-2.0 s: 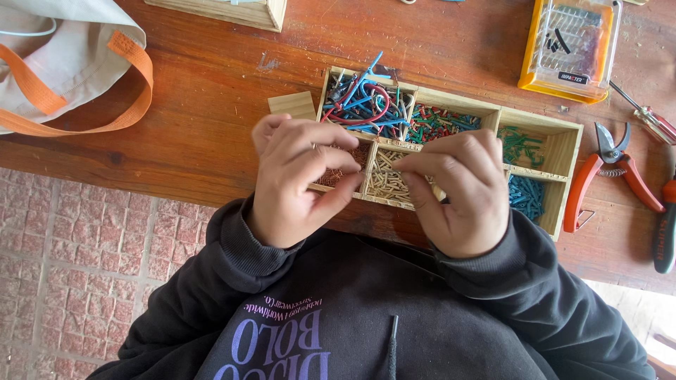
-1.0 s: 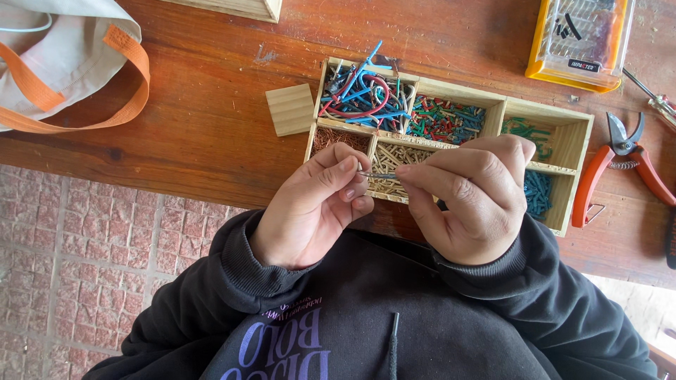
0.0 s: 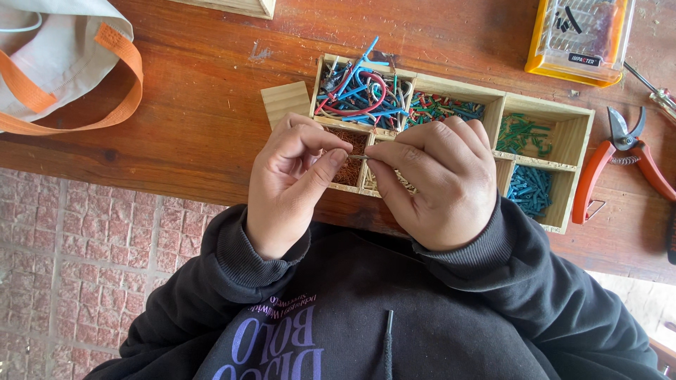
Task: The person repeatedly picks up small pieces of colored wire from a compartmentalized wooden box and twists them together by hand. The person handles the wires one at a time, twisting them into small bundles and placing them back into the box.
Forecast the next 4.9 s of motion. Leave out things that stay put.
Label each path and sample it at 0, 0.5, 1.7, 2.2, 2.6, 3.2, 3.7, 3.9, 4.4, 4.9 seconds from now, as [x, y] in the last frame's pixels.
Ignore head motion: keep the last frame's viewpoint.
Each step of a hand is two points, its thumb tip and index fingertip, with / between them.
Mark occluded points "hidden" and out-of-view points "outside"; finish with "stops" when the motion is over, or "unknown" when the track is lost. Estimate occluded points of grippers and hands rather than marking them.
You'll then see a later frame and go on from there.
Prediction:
metal tweezers: [362, 157] [363, 157] [361, 157] [456, 126] [446, 119] [429, 140] [412, 162] [385, 161] [370, 145] [372, 167]
short green wire piece: hidden hidden hidden hidden hidden hidden [385, 171] [370, 163] [330, 141] [346, 166]
left hand: [341, 150]/[348, 149] [344, 149]/[348, 148] [340, 149]/[345, 147] [365, 162]/[388, 164] [355, 145]/[376, 147] [362, 152]/[376, 149] [382, 175]/[383, 162] [364, 164]/[365, 164] [326, 140]/[333, 135] [350, 151]/[338, 163]
right hand: [367, 155]/[370, 151] [366, 153]/[369, 151] [369, 157]/[370, 154] [473, 124]/[468, 121] [459, 115]/[455, 115] [445, 112]/[445, 116] [421, 156]/[420, 153] [393, 158]/[391, 153] [375, 144]/[369, 131] [388, 159]/[382, 156]

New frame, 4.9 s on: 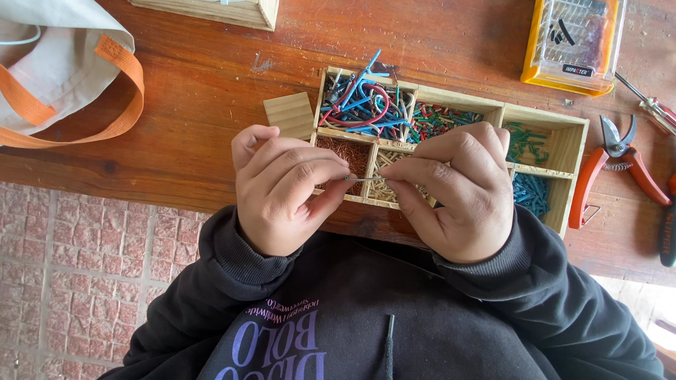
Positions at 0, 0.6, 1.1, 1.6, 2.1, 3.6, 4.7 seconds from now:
metal tweezers: [376, 179] [603, 149] [534, 142] [510, 137] [488, 132] [475, 218] [527, 234]
short green wire piece: [350, 178] [474, 167] hidden hidden hidden hidden hidden
short blue wire piece: hidden hidden hidden hidden [465, 131] [441, 210] [523, 231]
left hand: [353, 164]/[342, 176] [468, 165]/[475, 165] [477, 57]/[502, 64] [361, 23]/[372, 35] [397, 87]/[410, 80] [442, 207]/[445, 206] [518, 225]/[531, 226]
right hand: [392, 171]/[385, 168] [616, 146]/[619, 139] [541, 139]/[542, 131] [490, 120]/[491, 132] [506, 127]/[502, 127] [485, 217]/[488, 207] [536, 233]/[541, 228]

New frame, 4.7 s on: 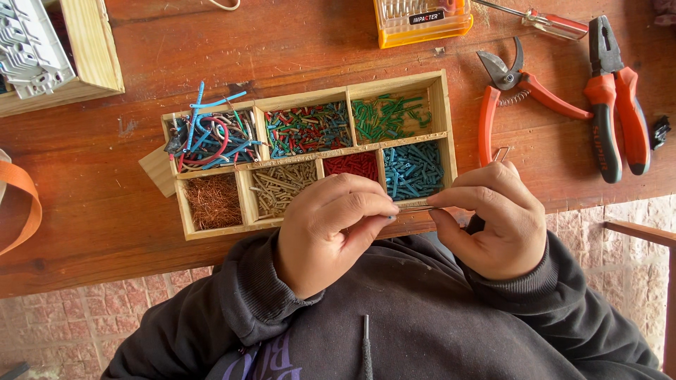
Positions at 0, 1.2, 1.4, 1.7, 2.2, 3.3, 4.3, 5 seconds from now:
metal tweezers: [424, 207] hidden hidden [349, 128] [379, 167] [438, 170] hidden [379, 131]
short blue wire piece: hidden hidden hidden [329, 134] [364, 192] hidden hidden hidden
left hand: [389, 209]/[395, 209] [129, 129]/[160, 130] [139, 124]/[165, 127] [143, 126]/[169, 126] [156, 124]/[179, 122] [152, 125]/[170, 128] [131, 118]/[160, 124] [136, 118]/[166, 122]
right hand: [435, 202]/[433, 197] [367, 119]/[356, 130] [358, 114]/[362, 130] [359, 117]/[356, 121] [393, 144]/[380, 149] [453, 159]/[447, 155] [364, 112]/[367, 129] [393, 118]/[392, 121]

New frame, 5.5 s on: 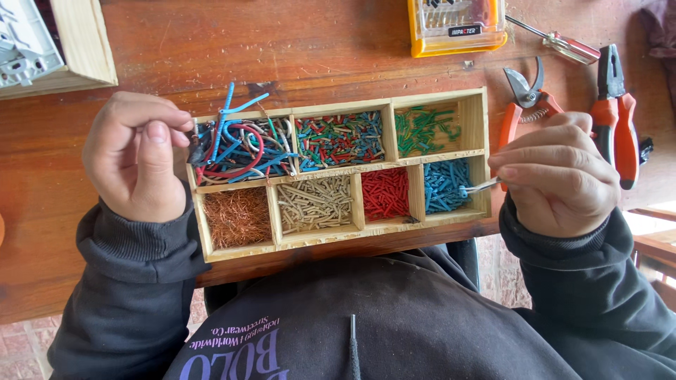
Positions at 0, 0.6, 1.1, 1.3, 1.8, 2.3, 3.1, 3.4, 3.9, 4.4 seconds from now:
metal tweezers: [488, 184] [491, 158] hidden hidden hidden hidden hidden [264, 248] [260, 239] [250, 246]
short blue wire piece: hidden hidden hidden hidden hidden [238, 234] [227, 234] [240, 249] [239, 240] [223, 245]
left hand: [152, 117]/[182, 123] [156, 116]/[183, 122] [157, 121]/[186, 126] [158, 122]/[186, 127] [170, 129]/[193, 126] [252, 217]/[232, 223] [229, 230]/[228, 228] [235, 247]/[244, 242] [242, 239]/[239, 240] [224, 250]/[223, 249]
right hand: [511, 155]/[503, 173] [495, 150]/[489, 144] [416, 106]/[415, 132] [403, 107]/[409, 131] [415, 108]/[413, 137] [237, 252]/[266, 254] [289, 217]/[265, 212] [286, 231]/[274, 231] [285, 226]/[269, 223] [290, 259]/[264, 245]

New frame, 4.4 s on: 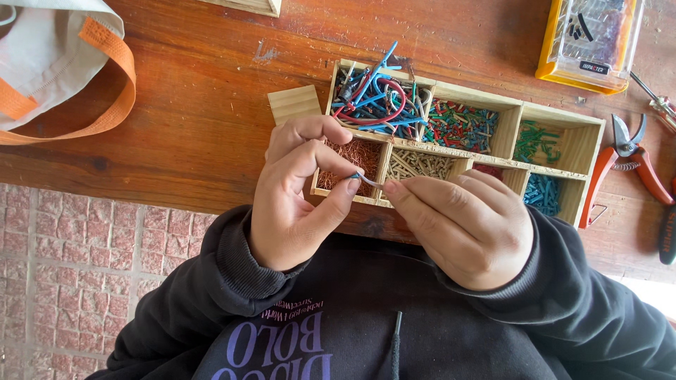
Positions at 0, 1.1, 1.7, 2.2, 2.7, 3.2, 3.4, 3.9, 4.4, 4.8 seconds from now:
metal tweezers: [376, 185] [391, 179] [389, 181] [399, 171] [395, 173] [391, 174] [391, 174] [394, 176] stops
short blue wire piece: [354, 175] [362, 173] [364, 173] [366, 162] [370, 166] [372, 170] [374, 172] [382, 176] [375, 170] [369, 166]
left hand: [354, 180]/[351, 179] [365, 174]/[364, 171] [367, 176]/[366, 174] [367, 162]/[370, 160] [370, 164]/[372, 160] [373, 168]/[374, 164] [373, 165]/[374, 165] [376, 158]/[383, 168] [364, 156]/[374, 170] [360, 168]/[373, 175]
right hand: [411, 206]/[390, 187] [414, 189]/[404, 177] [411, 191]/[405, 180] [421, 178]/[414, 166] [423, 182]/[406, 168] [419, 183]/[399, 171] [418, 182]/[399, 169] [417, 187]/[399, 173] [412, 183]/[396, 168] [421, 192]/[399, 180]

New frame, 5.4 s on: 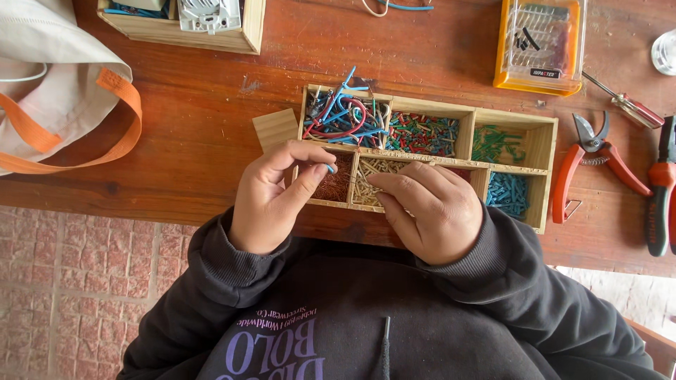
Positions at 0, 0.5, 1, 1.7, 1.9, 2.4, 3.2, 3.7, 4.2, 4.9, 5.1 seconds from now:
metal tweezers: [371, 187] [362, 180] [393, 187] [418, 203] [495, 205] [528, 212] [482, 167] [452, 138] [450, 139] hidden hidden
short blue wire piece: [331, 169] [344, 175] [344, 171] [400, 195] [474, 195] hidden hidden hidden hidden hidden hidden
left hand: [326, 166]/[335, 162] [341, 175]/[345, 170] [336, 161]/[346, 166] [398, 193]/[402, 187] [417, 195]/[424, 168] [372, 172]/[373, 144] [285, 86]/[303, 98] [295, 86]/[313, 99] [300, 84]/[317, 96] [305, 84]/[322, 99] [310, 85]/[326, 97]
right hand: [380, 193]/[372, 180] [375, 188]/[370, 181] [407, 189]/[398, 184] [434, 207]/[428, 201] [518, 211]/[505, 206] [539, 221]/[535, 209] [467, 142]/[473, 154] [464, 146]/[461, 148] [460, 144]/[459, 150] [459, 146]/[460, 149] [457, 146]/[463, 154]

